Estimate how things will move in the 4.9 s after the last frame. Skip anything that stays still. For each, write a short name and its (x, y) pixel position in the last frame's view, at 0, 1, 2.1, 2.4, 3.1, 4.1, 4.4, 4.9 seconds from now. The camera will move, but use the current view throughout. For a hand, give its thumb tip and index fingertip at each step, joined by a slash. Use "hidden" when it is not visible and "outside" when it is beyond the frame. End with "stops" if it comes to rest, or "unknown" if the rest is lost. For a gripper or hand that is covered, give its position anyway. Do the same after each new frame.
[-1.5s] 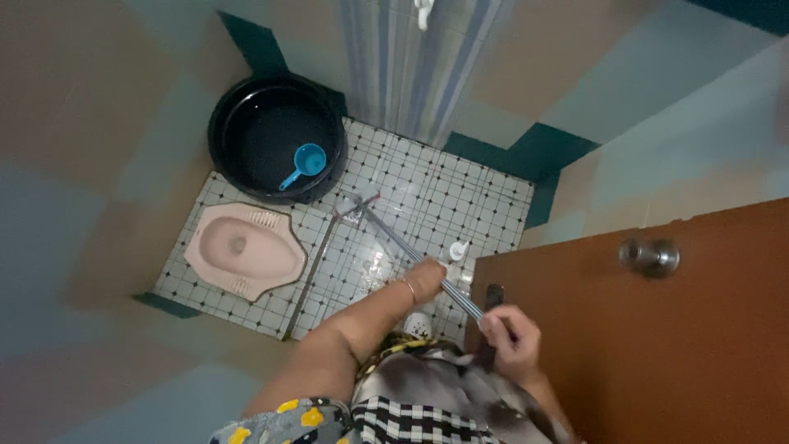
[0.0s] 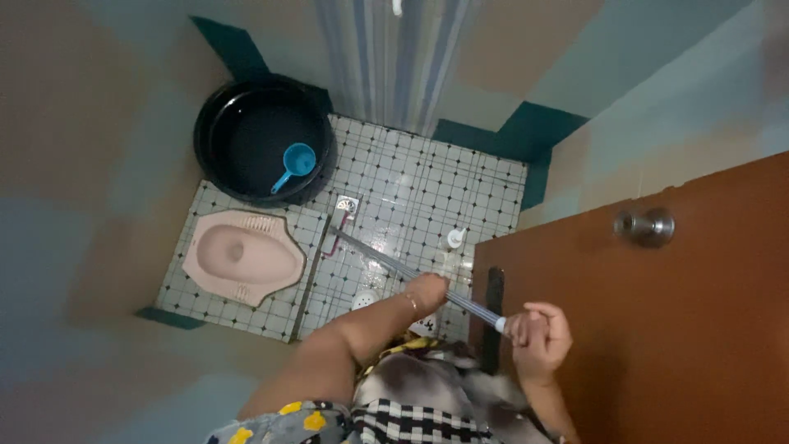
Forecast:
long-handled floor scrub brush: (392, 264) (405, 243) (393, 211) (385, 203) (369, 210) (404, 227) (416, 202) (461, 234)
left hand: (445, 300)/(442, 295) (444, 276)/(447, 262) (434, 271)/(433, 254) (414, 268)/(421, 247) (406, 270)/(409, 257) (430, 296)/(435, 286) (430, 268)/(436, 254) (474, 304)/(481, 294)
right hand: (541, 313)/(535, 307) (520, 301)/(512, 296) (437, 285)/(437, 268) (400, 278)/(402, 267) (389, 282)/(388, 269) (421, 310)/(424, 295) (426, 278)/(430, 260) (473, 319)/(479, 302)

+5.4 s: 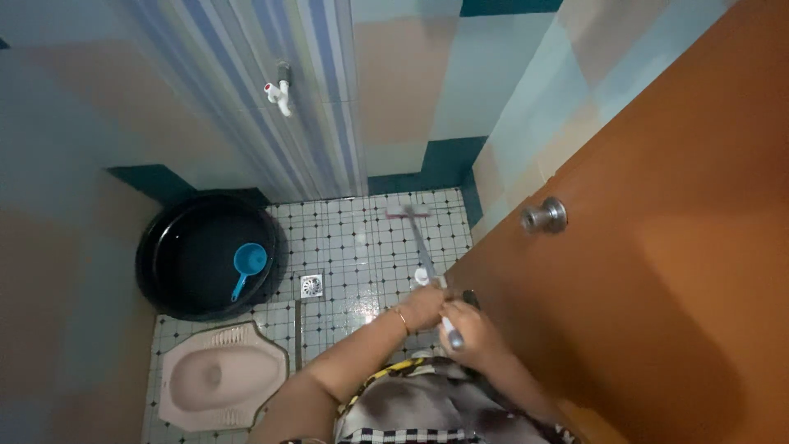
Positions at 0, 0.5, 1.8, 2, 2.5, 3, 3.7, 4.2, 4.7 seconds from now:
long-handled floor scrub brush: (425, 255) (479, 238) (458, 247) (432, 272) (398, 248) (372, 290) (332, 298) (296, 267) (341, 295)
left hand: (447, 310)/(450, 298) (484, 295)/(491, 281) (480, 305)/(479, 295) (471, 327)/(465, 323) (428, 294)/(425, 289) (418, 330)/(417, 327) (390, 333)/(385, 324) (351, 300)/(346, 293) (399, 341)/(395, 334)
right hand: (443, 330)/(443, 309) (485, 301)/(487, 285) (487, 318)/(488, 299) (483, 349)/(480, 328) (430, 315)/(423, 295) (427, 348)/(417, 327) (388, 360)/(379, 341) (345, 329)/(332, 311) (392, 360)/(383, 342)

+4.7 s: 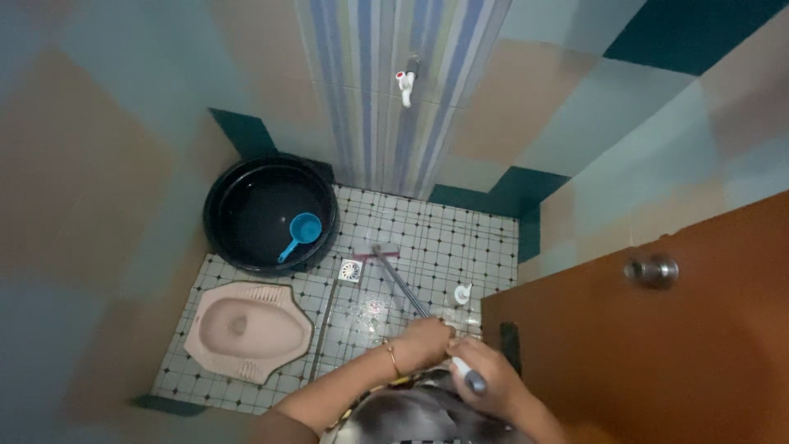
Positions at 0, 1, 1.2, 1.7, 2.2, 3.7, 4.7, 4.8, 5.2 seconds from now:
long-handled floor scrub brush: (407, 292) (462, 301) (461, 275) (519, 322) (535, 267) (488, 180) (488, 142) stops
left hand: (446, 353)/(441, 345) (485, 360)/(490, 350) (476, 332)/(480, 324) (525, 388)/(524, 382) (526, 327)/(530, 316) (410, 126)/(410, 118) (409, 71)/(407, 64) (408, 68)/(404, 61) (400, 67)/(394, 64)
right hand: (452, 370)/(449, 350) (496, 377)/(499, 358) (484, 350)/(485, 329) (533, 415)/(538, 384) (538, 338)/(542, 320) (493, 214)/(499, 210) (499, 182)/(503, 174) stops

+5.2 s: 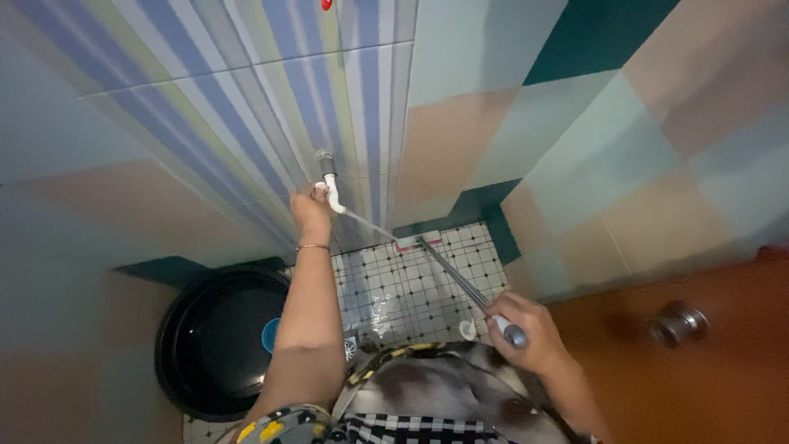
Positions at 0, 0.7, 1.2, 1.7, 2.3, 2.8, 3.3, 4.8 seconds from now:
long-handled floor scrub brush: (459, 279) (461, 279) (493, 328) (514, 359) (576, 403) (607, 431) (583, 362) (549, 364)
left hand: (325, 188)/(317, 186) (329, 193)/(307, 179) (468, 326)/(477, 298) (543, 414)/(540, 393) outside/(595, 431) outside (593, 426)/(589, 411) (564, 404)/(561, 390)
right hand: (492, 325)/(490, 314) (495, 328)/(495, 317) (521, 375)/(523, 363) outside outside outside outside outside

